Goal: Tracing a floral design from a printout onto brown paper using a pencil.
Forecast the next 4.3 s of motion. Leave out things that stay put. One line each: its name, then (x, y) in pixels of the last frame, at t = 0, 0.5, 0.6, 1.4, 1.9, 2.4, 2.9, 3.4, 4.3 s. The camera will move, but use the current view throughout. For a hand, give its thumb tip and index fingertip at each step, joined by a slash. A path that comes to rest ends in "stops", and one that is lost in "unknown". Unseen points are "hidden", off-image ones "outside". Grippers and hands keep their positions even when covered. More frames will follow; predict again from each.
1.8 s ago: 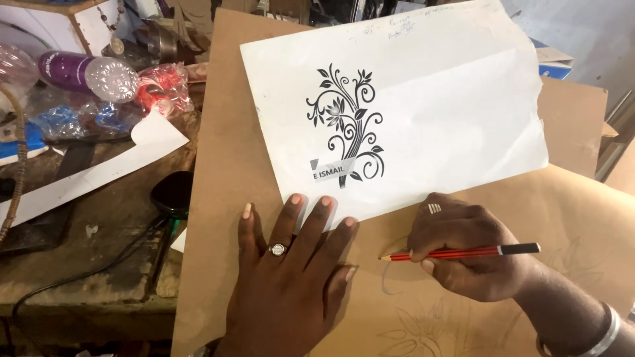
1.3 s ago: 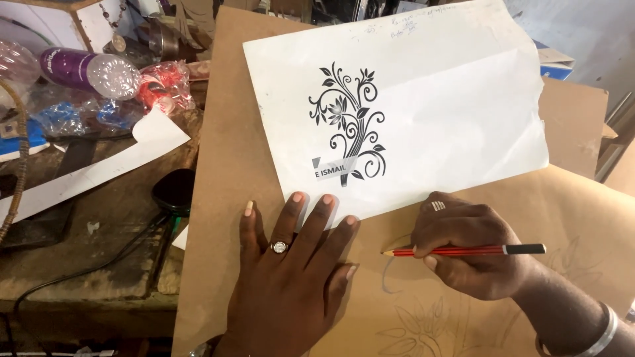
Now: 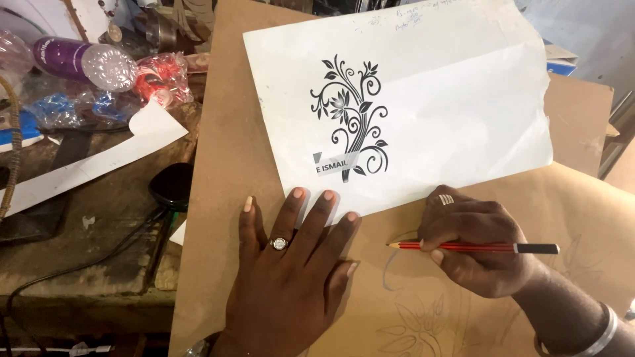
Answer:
red pencil with black end: (473, 247) (468, 248) (468, 249) (458, 252) (448, 251) (441, 249) (442, 243) (444, 240) (441, 245)
right hand: (431, 253)/(432, 250) (430, 256)/(427, 250) (428, 258)/(427, 250) (421, 260)/(419, 254) (412, 262)/(410, 254) (408, 257)/(403, 247) (405, 250)/(405, 237) (406, 247)/(407, 234) (406, 254)/(405, 245)

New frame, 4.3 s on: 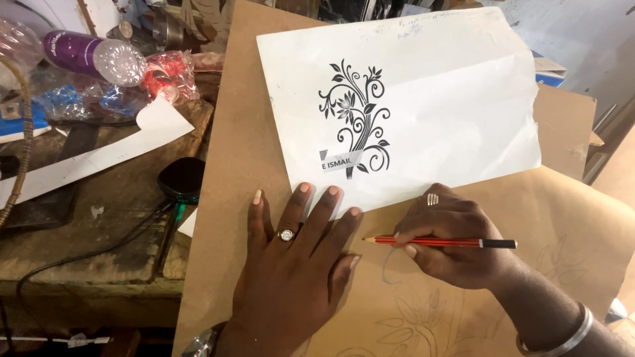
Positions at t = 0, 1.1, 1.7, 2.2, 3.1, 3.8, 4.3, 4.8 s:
red pencil with black end: (440, 242) (463, 240) (472, 236) (472, 238) (472, 238) (465, 240) (454, 243) (443, 241)
right hand: (406, 251)/(405, 242) (422, 249)/(425, 245) (441, 241)/(434, 238) (434, 241)/(432, 239) (433, 242)/(432, 242) (424, 248)/(427, 244) (414, 254)/(415, 246) (405, 252)/(408, 245)

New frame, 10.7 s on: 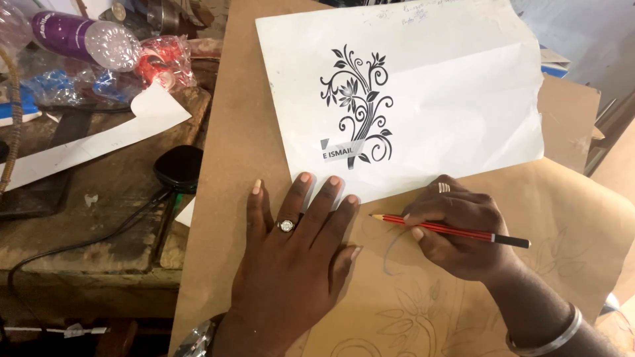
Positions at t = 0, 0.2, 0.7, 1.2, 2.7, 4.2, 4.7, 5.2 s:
right hand: (413, 230)/(414, 223) (413, 230)/(413, 221) (407, 230)/(407, 221) (401, 234)/(401, 223) (412, 230)/(413, 222) (404, 235)/(403, 224) (410, 231)/(411, 221) (414, 230)/(414, 222)

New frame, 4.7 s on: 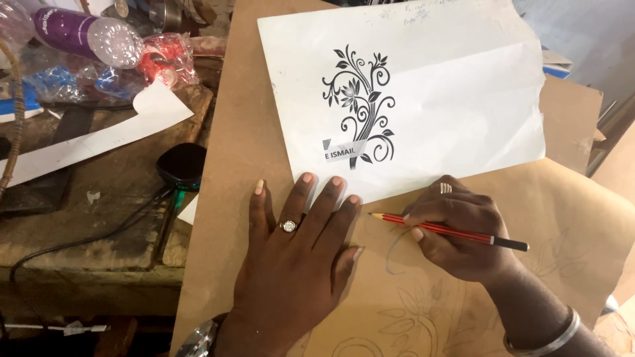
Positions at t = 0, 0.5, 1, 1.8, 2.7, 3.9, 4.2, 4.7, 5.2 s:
right hand: (412, 231)/(412, 221) (416, 230)/(415, 221) (415, 230)/(415, 221) (410, 232)/(409, 221) (404, 238)/(401, 225) (404, 236)/(402, 225) (406, 241)/(403, 228) (407, 246)/(405, 236) (409, 247)/(409, 238)

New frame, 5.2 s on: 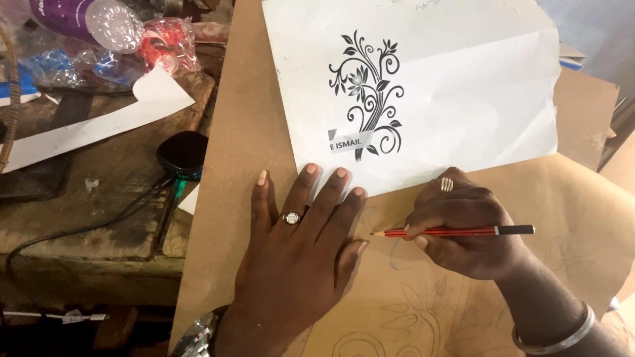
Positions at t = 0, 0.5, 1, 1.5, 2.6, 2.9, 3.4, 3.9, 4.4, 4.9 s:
red pencil with black end: (453, 231) (459, 232) (470, 231) (475, 229) (468, 230) (467, 230) (458, 231) (449, 231) (447, 228) (446, 224)
right hand: (414, 242)/(415, 233) (420, 241)/(420, 236) (432, 239)/(432, 233) (434, 235)/(435, 232) (429, 240)/(430, 234) (428, 239)/(429, 233) (415, 240)/(418, 234) (412, 240)/(412, 233) (411, 234)/(409, 223) (410, 229)/(408, 216)

